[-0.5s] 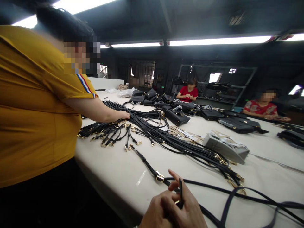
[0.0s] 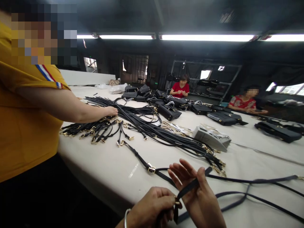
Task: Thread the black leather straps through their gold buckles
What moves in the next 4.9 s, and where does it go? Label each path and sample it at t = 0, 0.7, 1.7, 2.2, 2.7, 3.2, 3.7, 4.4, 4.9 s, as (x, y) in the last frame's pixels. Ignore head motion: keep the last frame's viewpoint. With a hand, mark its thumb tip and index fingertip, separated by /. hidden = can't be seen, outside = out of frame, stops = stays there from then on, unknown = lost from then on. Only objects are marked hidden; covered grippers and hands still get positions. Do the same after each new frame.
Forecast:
short black strap with gold buckle: (177, 204) (172, 198) (160, 193) (158, 191) (156, 188) (157, 188) (157, 195) (159, 201) (159, 199)
long black leather strap: (192, 185) (191, 184) hidden hidden (172, 196) (177, 190) (175, 199) (173, 200) (180, 200)
left hand: (177, 199)/(178, 206) (175, 203)/(173, 203) (163, 199)/(164, 185) unknown
right hand: (202, 165)/(180, 162) (184, 188)/(180, 188) unknown

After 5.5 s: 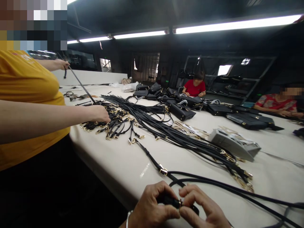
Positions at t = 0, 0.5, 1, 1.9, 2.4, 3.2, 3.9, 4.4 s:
short black strap with gold buckle: (172, 202) (170, 200) (168, 198) (169, 187) (165, 181) (162, 179) (164, 182) (172, 188)
long black leather strap: (195, 210) (222, 220) (198, 199) (198, 205) (190, 200) (190, 196) (189, 193) (196, 209)
left hand: (184, 217)/(179, 203) (175, 195)/(167, 202) (162, 192)/(155, 205) (161, 180)/(157, 190) (161, 173)/(157, 184) (155, 169)/(149, 175) (156, 178)/(153, 188) (170, 184)/(163, 185)
right hand: (182, 206)/(186, 205) (176, 202)/(172, 201) (193, 200)/(193, 198) (197, 206)/(188, 190) (184, 197)/(184, 206) unknown

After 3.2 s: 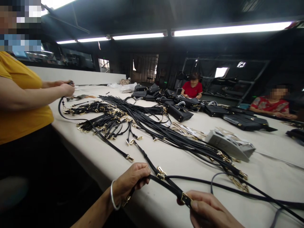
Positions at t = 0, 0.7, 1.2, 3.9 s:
short black strap with gold buckle: (159, 181) (161, 184) (169, 190) (159, 173)
long black leather strap: (187, 198) (186, 194) (192, 211) (191, 188)
left hand: (153, 171)/(147, 177) (153, 180)/(150, 191) (167, 186)/(160, 187) (146, 165)/(151, 165)

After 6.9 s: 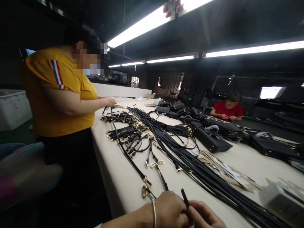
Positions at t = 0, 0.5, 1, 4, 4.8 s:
short black strap with gold buckle: hidden hidden (171, 170) outside outside

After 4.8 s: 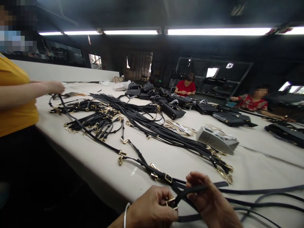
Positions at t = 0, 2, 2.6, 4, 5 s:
short black strap with gold buckle: (171, 204) (178, 193) (171, 190) (170, 192) (174, 200)
long black leather strap: (197, 189) (206, 185) (182, 185) (188, 198) (191, 198)
left hand: (173, 221)/(175, 212) (183, 201)/(180, 193) (175, 204)/(175, 186) (175, 204)/(176, 194) (177, 206)/(165, 196)
right hand: (204, 175)/(192, 174) (199, 186)/(183, 182) (185, 183)/(182, 179) (191, 195)/(197, 219) (176, 209)/(175, 196)

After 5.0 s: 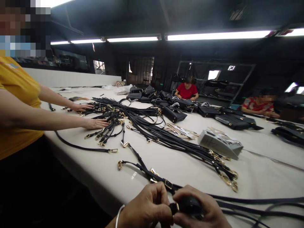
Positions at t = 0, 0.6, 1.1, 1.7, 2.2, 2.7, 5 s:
short black strap with gold buckle: (173, 208) (165, 207) (156, 203) (162, 201) (158, 198) (162, 210) (139, 163)
long black leather strap: (191, 206) (202, 207) (194, 205) (187, 203) (180, 198) (180, 216) (170, 185)
left hand: (175, 215)/(164, 203) (151, 210)/(145, 207) (145, 212)/(141, 198) (159, 208)/(170, 189) (159, 216)/(166, 203) outside/(178, 211) (140, 163)/(145, 160)
right hand: (175, 218)/(175, 204) (179, 209)/(180, 202) unknown

